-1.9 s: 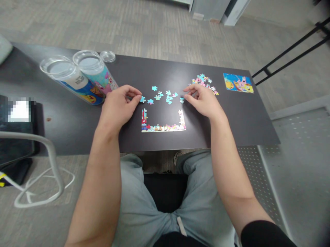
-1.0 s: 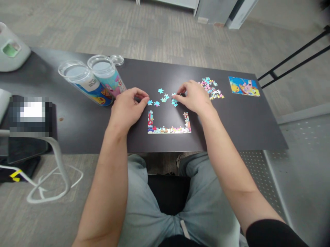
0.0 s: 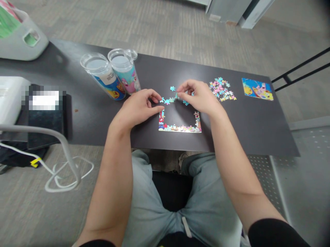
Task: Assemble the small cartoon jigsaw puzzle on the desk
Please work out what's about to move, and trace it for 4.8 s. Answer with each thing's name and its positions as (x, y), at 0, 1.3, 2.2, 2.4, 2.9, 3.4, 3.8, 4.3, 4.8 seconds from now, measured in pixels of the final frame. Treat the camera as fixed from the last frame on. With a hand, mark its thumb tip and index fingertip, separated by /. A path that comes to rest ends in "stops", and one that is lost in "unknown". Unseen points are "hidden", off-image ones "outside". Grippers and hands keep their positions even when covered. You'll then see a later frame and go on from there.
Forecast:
turquoise puzzle piece: (177, 97) (162, 107) (163, 106) (163, 106) (163, 106) hidden hidden hidden hidden
turquoise puzzle piece: hidden hidden (197, 102) (196, 103) (174, 106) (165, 107) stops
turquoise puzzle piece: (163, 100) (163, 100) (163, 100) (163, 100) (163, 100) (163, 100) (163, 100) (161, 99) (171, 100)
turquoise puzzle piece: hidden (173, 106) (179, 98) stops
left hand: (162, 109)/(160, 103) (162, 110)/(159, 104) (158, 91)/(157, 92) (159, 93)/(158, 93) (161, 107)/(159, 102) (161, 109)/(160, 103) (157, 103)/(160, 97) (158, 103)/(158, 99) (170, 103)/(168, 94)
right hand: (178, 97)/(177, 95) (174, 109)/(177, 104) (193, 108)/(199, 103) (194, 108)/(197, 104) (176, 111)/(175, 107) (166, 112)/(168, 109) (169, 107)/(172, 104) (184, 103)/(187, 101) (170, 105)/(167, 99)

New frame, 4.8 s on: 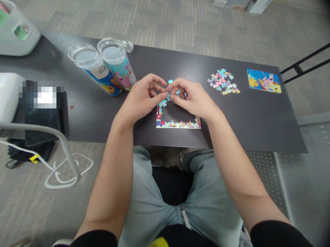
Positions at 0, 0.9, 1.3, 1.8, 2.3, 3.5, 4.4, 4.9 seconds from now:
turquoise puzzle piece: (168, 95) (165, 103) (167, 101) stops
turquoise puzzle piece: (177, 92) (177, 92) (177, 92) (174, 95) (176, 98) (171, 101) stops
left hand: (167, 98)/(165, 88) (162, 104)/(161, 96) (162, 101)/(160, 97) (160, 95)/(160, 92) (164, 103)/(161, 94) (164, 103)/(161, 95) (162, 94)/(161, 90) (161, 95)/(162, 90)
right hand: (167, 100)/(164, 94) (168, 103)/(169, 103) (192, 86)/(195, 86) (179, 96)/(175, 96) (177, 101)/(175, 98) (197, 86)/(196, 84) (187, 96)/(188, 94) (185, 97)/(186, 94)

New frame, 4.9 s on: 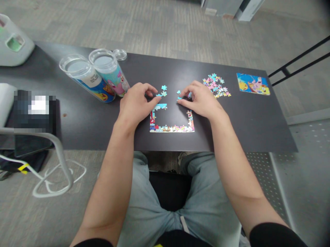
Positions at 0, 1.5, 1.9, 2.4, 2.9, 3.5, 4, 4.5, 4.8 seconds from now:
turquoise puzzle piece: (164, 93) (170, 98) (171, 99) (168, 106) stops
turquoise puzzle piece: (179, 99) (179, 99) (179, 99) (179, 99) (179, 99) (175, 106) (172, 107) stops
left hand: (156, 100)/(156, 96) (155, 99)/(156, 99) (158, 100)/(156, 98) (160, 105)/(157, 98) (161, 105)/(157, 99) (163, 107)/(157, 99) (162, 107)/(157, 99) (163, 108)/(157, 99) (162, 105)/(157, 99)
right hand: (179, 102)/(180, 99) (172, 101)/(170, 98) (173, 103)/(172, 99) (172, 108)/(169, 106) (171, 109)/(169, 107) (178, 109)/(177, 106) (176, 110)/(175, 107) (192, 96)/(192, 92) (184, 100)/(189, 96)

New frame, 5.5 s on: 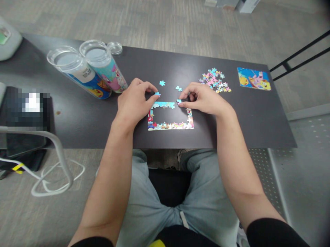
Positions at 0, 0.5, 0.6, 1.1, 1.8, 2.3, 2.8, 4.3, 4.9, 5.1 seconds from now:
turquoise and purple puzzle piece: (179, 102) (186, 100) (185, 100) (189, 102) stops
turquoise puzzle piece: (157, 94) (157, 93) (157, 93) (156, 93) (156, 93) (159, 94) (178, 99) (185, 105) stops
left hand: (156, 98)/(157, 95) (155, 98)/(156, 96) (155, 98)/(156, 95) (155, 98)/(155, 95) (155, 98)/(156, 95) (155, 95)/(155, 91) (172, 103)/(174, 96) (185, 105)/(184, 107) (170, 99)/(171, 99) (158, 94)/(158, 93)
right hand: (175, 108)/(181, 102) (181, 107)/(188, 101) (180, 106)/(188, 100) (185, 107)/(190, 103) (183, 107)/(190, 104) (179, 100)/(184, 98) (176, 101)/(179, 96) (185, 107)/(190, 106) (183, 108)/(189, 104) (182, 97)/(184, 94)

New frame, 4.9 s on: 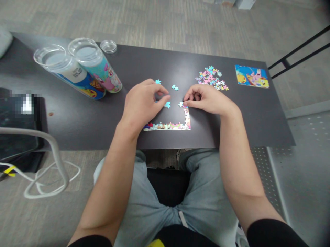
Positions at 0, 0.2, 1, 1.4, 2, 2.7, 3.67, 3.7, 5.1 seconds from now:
turquoise puzzle piece: (175, 87) (175, 87) (173, 92) (174, 93) (176, 104) (178, 106) (168, 105) stops
turquoise puzzle piece: (158, 82) (158, 82) (158, 82) (158, 82) (158, 82) (158, 82) (162, 88) (162, 89) (171, 96)
left hand: (167, 99)/(168, 98) (154, 93)/(154, 92) (166, 109)/(164, 103) (165, 106)/(162, 105) (165, 107)/(162, 103) (164, 107)/(162, 103) stops
right hand: (180, 107)/(186, 104) (179, 96)/(180, 93) (174, 96)/(173, 93) (176, 98)/(175, 94) (176, 110)/(176, 106) (179, 104)/(178, 100) (168, 90)/(163, 87) (167, 90)/(164, 89) (174, 98)/(172, 96)

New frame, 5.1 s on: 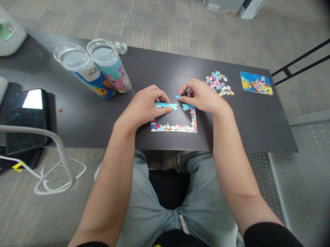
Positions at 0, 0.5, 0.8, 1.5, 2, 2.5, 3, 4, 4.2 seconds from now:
turquoise puzzle piece: (178, 97) (178, 98) (175, 99) (179, 101) (180, 107) stops
right hand: (180, 100)/(178, 98) (178, 103)/(181, 97) (174, 104)/(177, 94) (174, 102)/(180, 95) (174, 108)/(180, 100) (179, 107)/(180, 97) (178, 109)/(184, 102) (178, 111)/(186, 107) (177, 112)/(186, 107)

